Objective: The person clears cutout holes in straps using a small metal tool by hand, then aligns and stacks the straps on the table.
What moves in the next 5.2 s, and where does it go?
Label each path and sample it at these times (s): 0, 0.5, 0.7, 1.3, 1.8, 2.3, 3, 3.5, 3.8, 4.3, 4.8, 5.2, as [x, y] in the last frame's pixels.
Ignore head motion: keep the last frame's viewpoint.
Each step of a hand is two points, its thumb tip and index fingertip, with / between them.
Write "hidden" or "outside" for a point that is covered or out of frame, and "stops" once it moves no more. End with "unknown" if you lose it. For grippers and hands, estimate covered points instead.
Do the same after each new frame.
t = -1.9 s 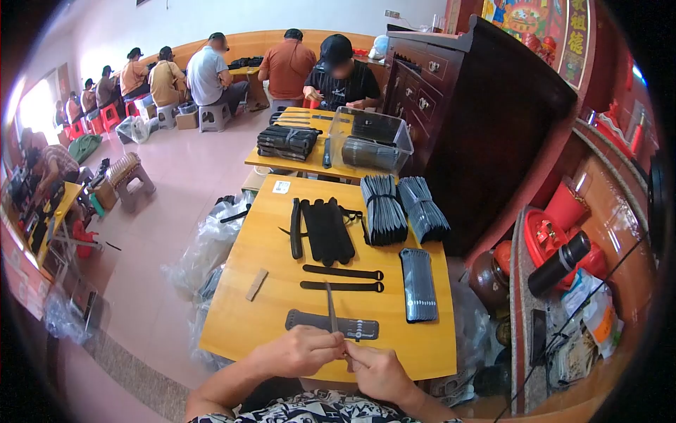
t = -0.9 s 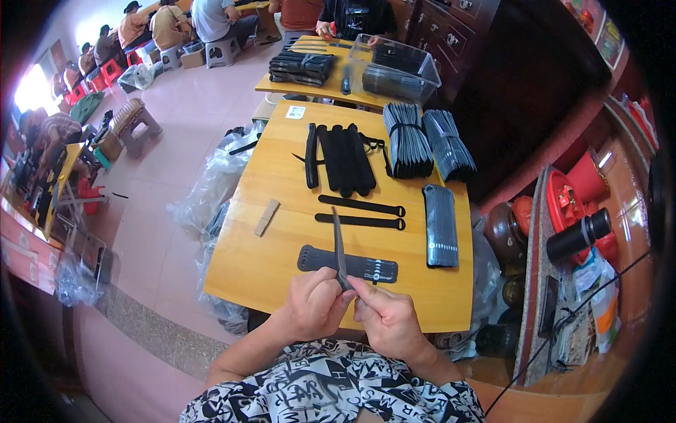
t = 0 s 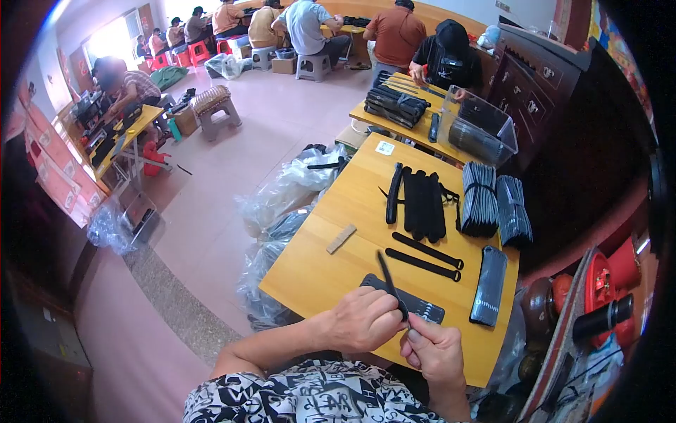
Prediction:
small metal pick tool: [410, 329] [412, 331] [411, 335] hidden hidden hidden [449, 281] [465, 283] [472, 287] [408, 323] [398, 329] [411, 331]
gray and black logo strap: [390, 286] [397, 288] [396, 302] [415, 341] [420, 318] [363, 262] [264, 261] [276, 281] [372, 325] [397, 323] [392, 324] [402, 335]
gray and black logo strap: hidden hidden hidden hidden hidden [459, 285] [374, 283] [413, 277] stops
left hand: [399, 321]/[392, 319] [398, 331]/[390, 330] [396, 335]/[387, 335] [406, 358]/[400, 352] [413, 332]/[407, 327] [305, 238]/[311, 247] [205, 240]/[211, 249] [207, 261]/[219, 264] [313, 295]/[314, 305] [382, 306]/[390, 307] [385, 319]/[393, 314] [387, 324]/[396, 315]
right hand: [409, 336]/[402, 315] [419, 344]/[406, 321] [417, 343]/[405, 325] [405, 357]/[423, 351] [415, 329]/[427, 328] [505, 288]/[504, 297] [437, 285]/[437, 293] [453, 284]/[457, 292] [457, 290]/[467, 295] [413, 336]/[414, 318] [406, 348]/[401, 327] [418, 351]/[420, 327]

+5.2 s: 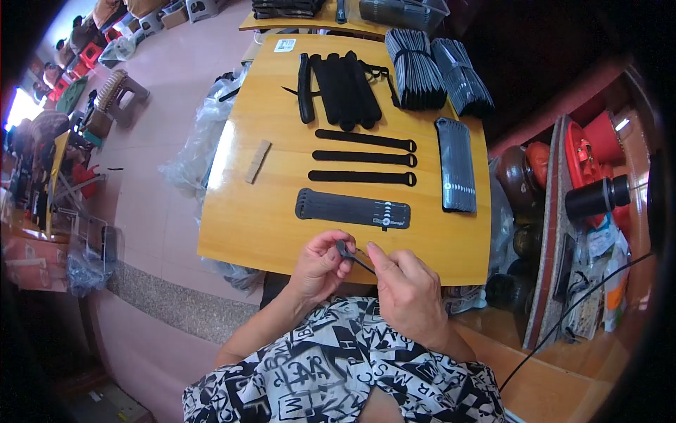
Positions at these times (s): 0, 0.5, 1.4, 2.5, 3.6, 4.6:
small metal pick tool: [364, 254] [367, 262] hidden hidden [441, 338] [438, 336]
gray and black logo strap: [357, 260] [385, 258] [408, 257] [428, 261] [454, 271] [450, 285]
left hand: [332, 252]/[341, 236] [343, 265]/[347, 243] [364, 278]/[371, 257] [389, 288]/[392, 276] [407, 316]/[432, 309] [404, 317]/[420, 313]
right hand: [383, 278]/[374, 247] [385, 285]/[374, 256] [398, 297]/[393, 264] [413, 308]/[410, 275] [435, 326]/[422, 309] [431, 326]/[415, 319]

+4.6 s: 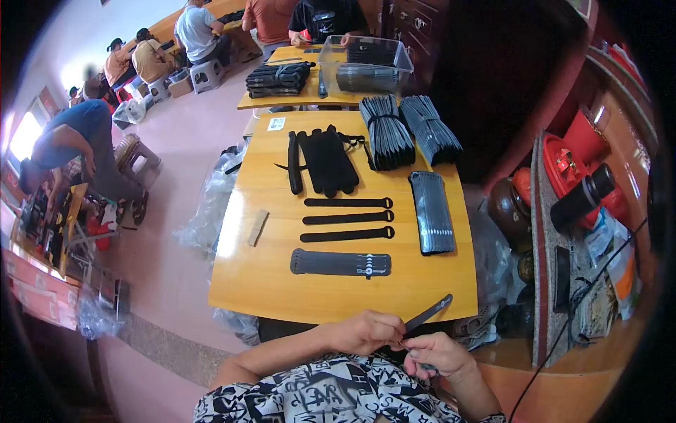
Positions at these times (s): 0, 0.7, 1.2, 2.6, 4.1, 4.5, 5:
small metal pick tool: [421, 363] [396, 325] hidden hidden [354, 288] [445, 206] [494, 195]
gray and black logo strap: [426, 315] [406, 286] [384, 285] [353, 308] [332, 288] [315, 260] [223, 213]
gray and black logo strap: hidden hidden hidden hidden hidden [394, 227] [307, 201]
left hand: [384, 346]/[397, 341] [389, 322]/[390, 304] [368, 317]/[362, 305] [348, 314]/[342, 318] [335, 297]/[324, 299] [290, 270]/[293, 279] [181, 217]/[188, 220]
right hand: [413, 353]/[398, 349] [401, 334]/[394, 315] [376, 325]/[368, 300] [345, 334]/[363, 306] [338, 289]/[343, 298] [430, 201]/[424, 218] [507, 163]/[504, 169]

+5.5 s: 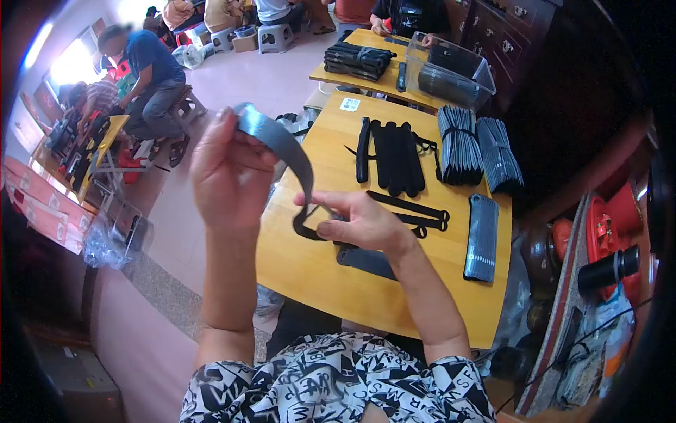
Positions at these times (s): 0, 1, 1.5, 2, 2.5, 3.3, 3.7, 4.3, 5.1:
small metal pick tool: [317, 209] [431, 177] [465, 204] [478, 205] [527, 185] [536, 188] [579, 235] [489, 298] [443, 294]
gray and black logo strap: [287, 148] [269, 145] [317, 223] [324, 229] stops
gray and black logo strap: [308, 227] [373, 202] [400, 225] [421, 225] [469, 211] [524, 190] [527, 245] [429, 305] [387, 282]
gray and black logo strap: [412, 231] [412, 231] [412, 231] [412, 231] [420, 209] [415, 235] [416, 213] [403, 223] [403, 223]
black strap with loop end: [414, 220] [414, 220] [414, 220] [414, 220] [414, 206] [418, 231] [423, 207] [416, 210] [416, 210]
black strap with loop end: [408, 205] [408, 205] [408, 205] [408, 205] [409, 202] [415, 228] [419, 202] [413, 205] [413, 205]
left hand: [219, 116]/[232, 120] [235, 129]/[234, 129] [274, 214]/[271, 207] [378, 255]/[374, 221] [421, 248]/[413, 218] [396, 229]/[391, 217] [397, 238]/[399, 230] [390, 311]/[397, 304] [340, 273]/[342, 270]
right hand: [316, 232]/[305, 206] [424, 178]/[411, 192] [461, 207]/[441, 215] [472, 207]/[452, 215] [523, 181]/[511, 190] [553, 175]/[546, 175] [597, 241]/[575, 237] [467, 310]/[464, 303] [432, 298]/[432, 301]

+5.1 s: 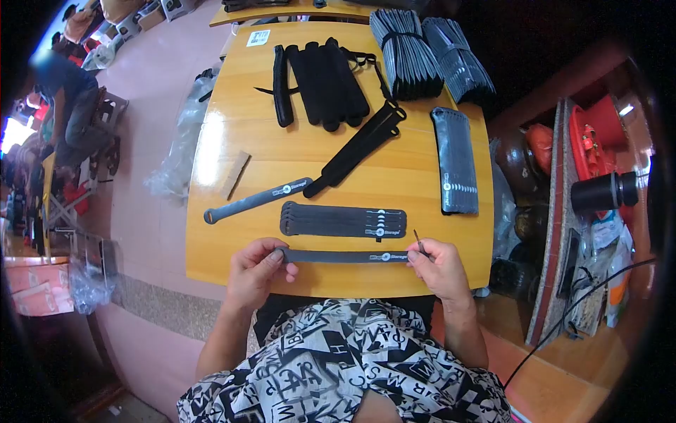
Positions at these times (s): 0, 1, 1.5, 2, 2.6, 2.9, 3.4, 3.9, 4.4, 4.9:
small metal pick tool: [421, 246] [415, 235] [413, 232] [410, 233] [385, 230] [373, 203] [383, 181] [393, 157] [401, 150] [512, 150]
gray and black logo strap: [343, 257] [343, 238] [342, 237] [341, 236] [336, 232] [342, 234] stops
gray and black logo strap: [352, 162] [352, 162] [352, 162] [352, 162] [352, 162] [352, 162] [364, 152] [377, 140] [380, 141] [479, 121]
black strap with loop end: [360, 147] [360, 147] [360, 147] [360, 147] [360, 147] [360, 147] [360, 147] [360, 147] [397, 119] [343, 127]
black strap with loop end: [357, 141] [357, 141] [357, 141] [357, 141] [357, 141] [357, 141] [357, 141] [357, 141] [393, 113] [341, 121]
tied bundle of gray straps: [407, 54] [407, 54] [407, 54] [407, 54] [407, 54] [407, 54] [407, 54] [407, 54] [407, 54] [402, 73]
left hand: [285, 255]/[286, 249] [283, 232]/[280, 230] [283, 231]/[280, 230] [275, 235]/[272, 232] [287, 227]/[286, 216] [303, 199]/[301, 184] [313, 189]/[315, 175] [354, 173]/[347, 152] [365, 149]/[371, 155] [297, 132]/[297, 141]
right hand: [408, 254]/[409, 256] [403, 236]/[407, 241] [403, 233]/[408, 238] [401, 234]/[409, 229] [374, 232]/[382, 233] [368, 203]/[374, 203] [334, 174]/[340, 175] [377, 143]/[381, 158] [383, 144]/[389, 159] [525, 125]/[523, 136]

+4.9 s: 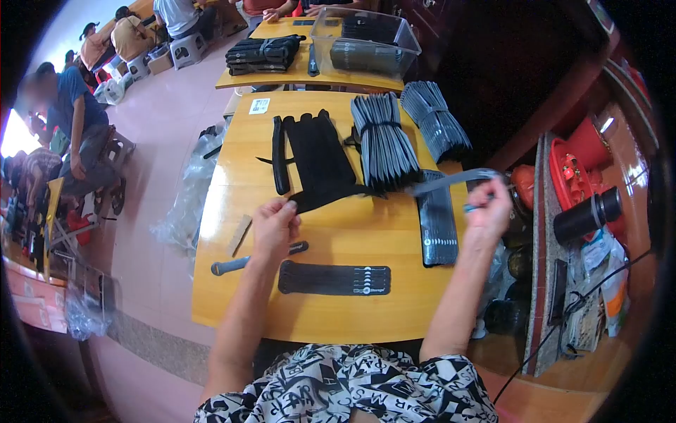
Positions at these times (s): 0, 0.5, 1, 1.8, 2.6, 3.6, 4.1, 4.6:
small metal pick tool: [484, 201] [513, 211] [431, 288] [401, 292] [402, 292] [394, 292] hidden hidden
gray and black logo strap: [456, 178] [437, 216] [370, 308] [333, 295] [335, 293] [333, 292] [340, 295] [340, 295]
black strap with loop end: [333, 196] [332, 224] [332, 224] [332, 224] [332, 224] [332, 224] [332, 224] [359, 211]
black strap with loop end: [331, 190] [328, 220] [328, 220] [328, 220] [328, 220] [328, 220] [328, 220] [355, 207]
left hand: [293, 201]/[294, 209] [284, 214]/[272, 195] [325, 323]/[321, 321] [280, 292]/[279, 289] [282, 288]/[278, 286] [282, 291]/[275, 289] [320, 247]/[309, 222] [334, 247]/[340, 218]
right hand: [495, 176]/[493, 186] [503, 203]/[489, 205] [410, 295]/[410, 292] [387, 293]/[389, 297] [386, 292]/[391, 298] [384, 291]/[396, 286] [393, 175]/[416, 157] [373, 135]/[398, 111]

